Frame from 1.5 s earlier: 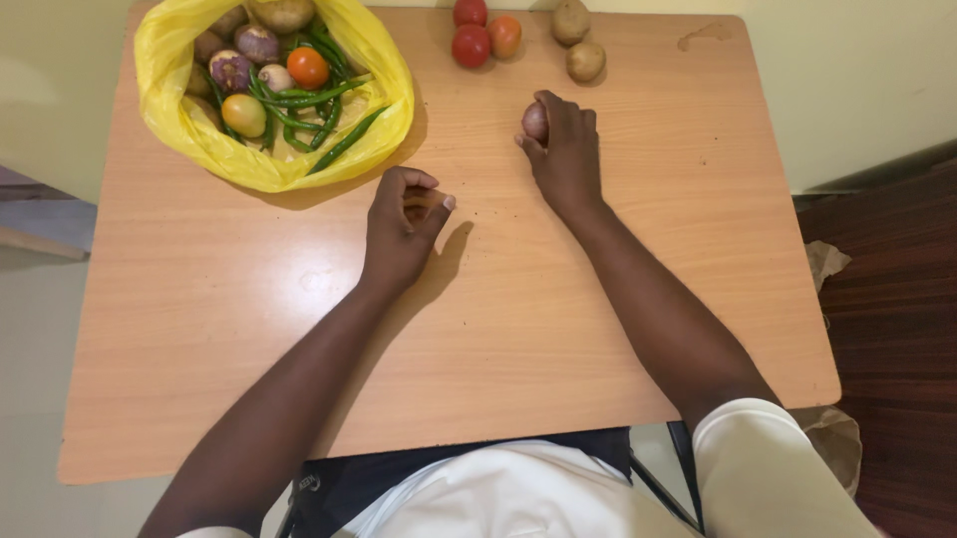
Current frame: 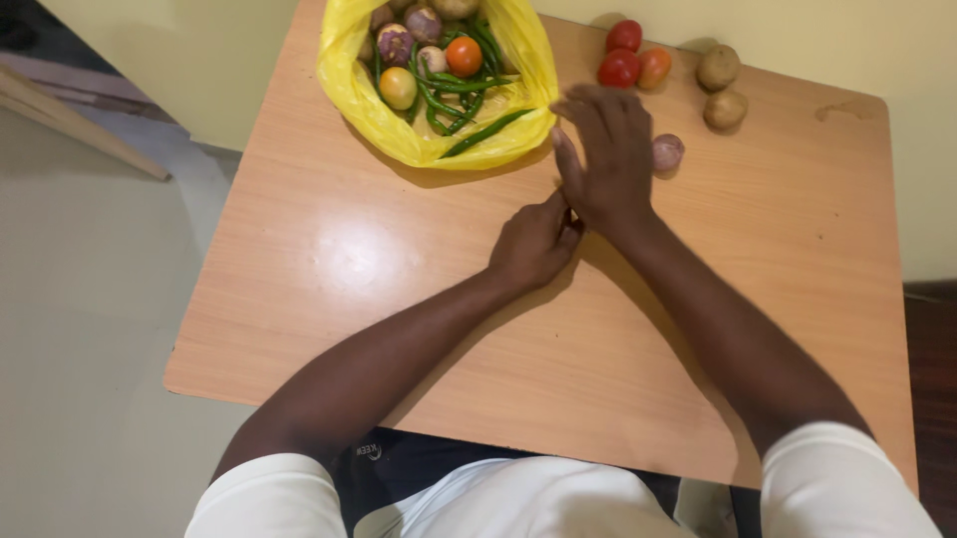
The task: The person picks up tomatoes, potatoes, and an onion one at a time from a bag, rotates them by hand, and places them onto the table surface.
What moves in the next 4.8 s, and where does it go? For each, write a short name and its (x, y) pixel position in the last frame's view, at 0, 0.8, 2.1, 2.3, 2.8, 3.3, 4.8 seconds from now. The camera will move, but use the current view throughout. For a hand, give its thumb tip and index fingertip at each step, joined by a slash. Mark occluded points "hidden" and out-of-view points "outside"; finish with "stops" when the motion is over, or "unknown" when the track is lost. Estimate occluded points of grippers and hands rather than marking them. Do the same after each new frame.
purple onion with tan patch: (423, 24) (419, 6) (590, 222) (600, 232) (596, 236) (580, 237) (590, 225)
left hand: (582, 221)/(576, 198) (562, 213)/(550, 180) (600, 243)/(591, 211) (599, 240)/(600, 231) (605, 228)/(605, 216) (582, 227)/(580, 227) (594, 222)/(590, 211)
right hand: (556, 136)/(560, 106) (430, 22)/outside (594, 261)/(605, 201) (597, 257)/(604, 210) (591, 259)/(617, 196) (566, 273)/(594, 212) (590, 248)/(617, 200)

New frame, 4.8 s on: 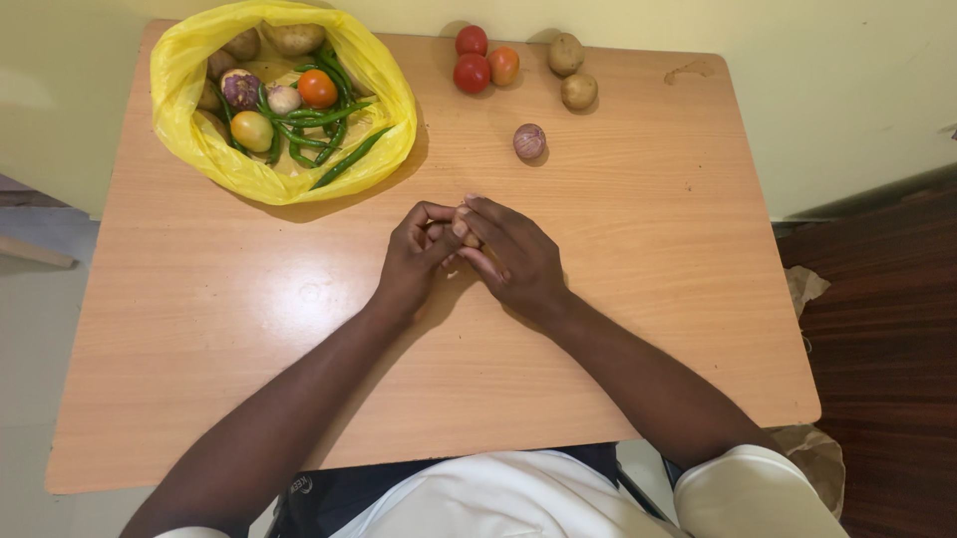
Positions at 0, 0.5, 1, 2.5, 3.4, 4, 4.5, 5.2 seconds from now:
left hand: (464, 227)/(462, 217) (473, 245)/(459, 218) (475, 250)/(457, 217) (465, 238)/(452, 215) (470, 249)/(458, 221) (463, 243)/(454, 208) stops

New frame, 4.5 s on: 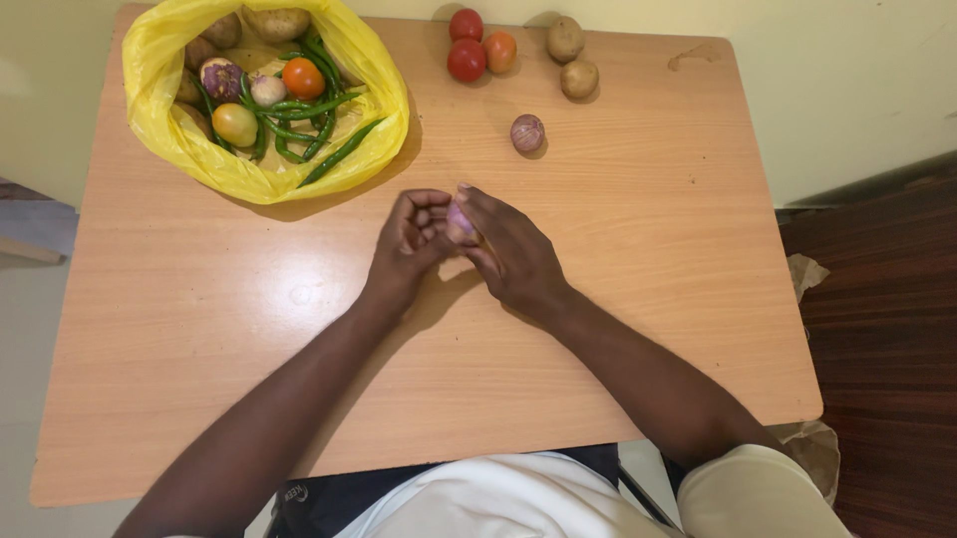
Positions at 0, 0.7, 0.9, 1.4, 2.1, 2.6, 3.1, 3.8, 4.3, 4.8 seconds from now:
purple onion with tan patch: (462, 223) (466, 226) (466, 223) (471, 226) (469, 235) (478, 230) (474, 239) (459, 228) (462, 237) (467, 237)
left hand: (454, 236)/(444, 203) (459, 231)/(452, 209) (468, 242)/(456, 212) (478, 250)/(458, 211) (460, 222)/(467, 214) (471, 240)/(474, 218) (475, 241)/(476, 216) (454, 238)/(450, 216) (458, 252)/(456, 219) (461, 253)/(456, 226)

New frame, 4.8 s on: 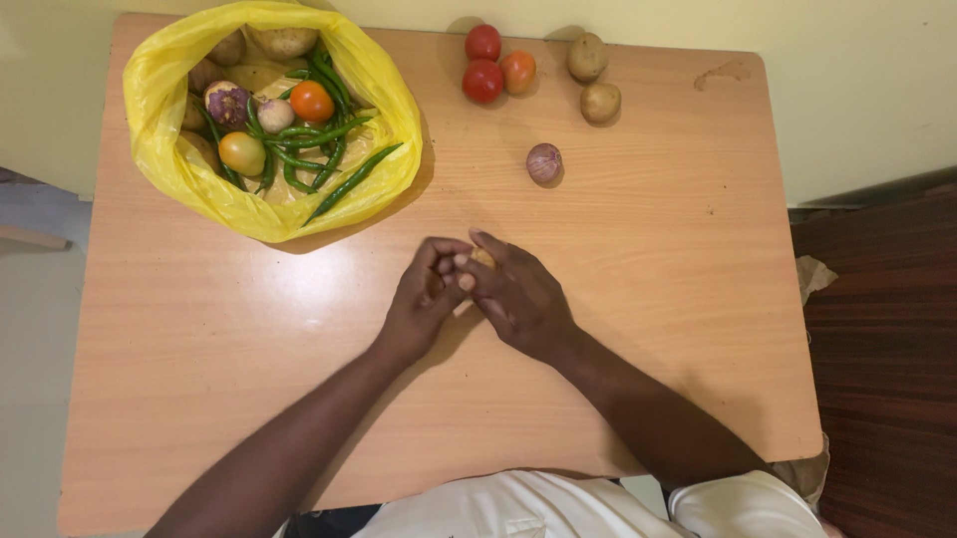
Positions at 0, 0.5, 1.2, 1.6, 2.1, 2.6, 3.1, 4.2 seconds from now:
left hand: (472, 282)/(467, 253) (473, 277)/(475, 253) (467, 283)/(468, 250) (481, 292)/(459, 250) (477, 296)/(449, 247) (472, 280)/(467, 255) (478, 285)/(472, 255) (472, 278)/(462, 252)
right hand: (472, 286)/(467, 251) (474, 293)/(477, 232) (489, 282)/(472, 241) (471, 298)/(466, 256) (471, 288)/(469, 250) (473, 286)/(475, 246) stops

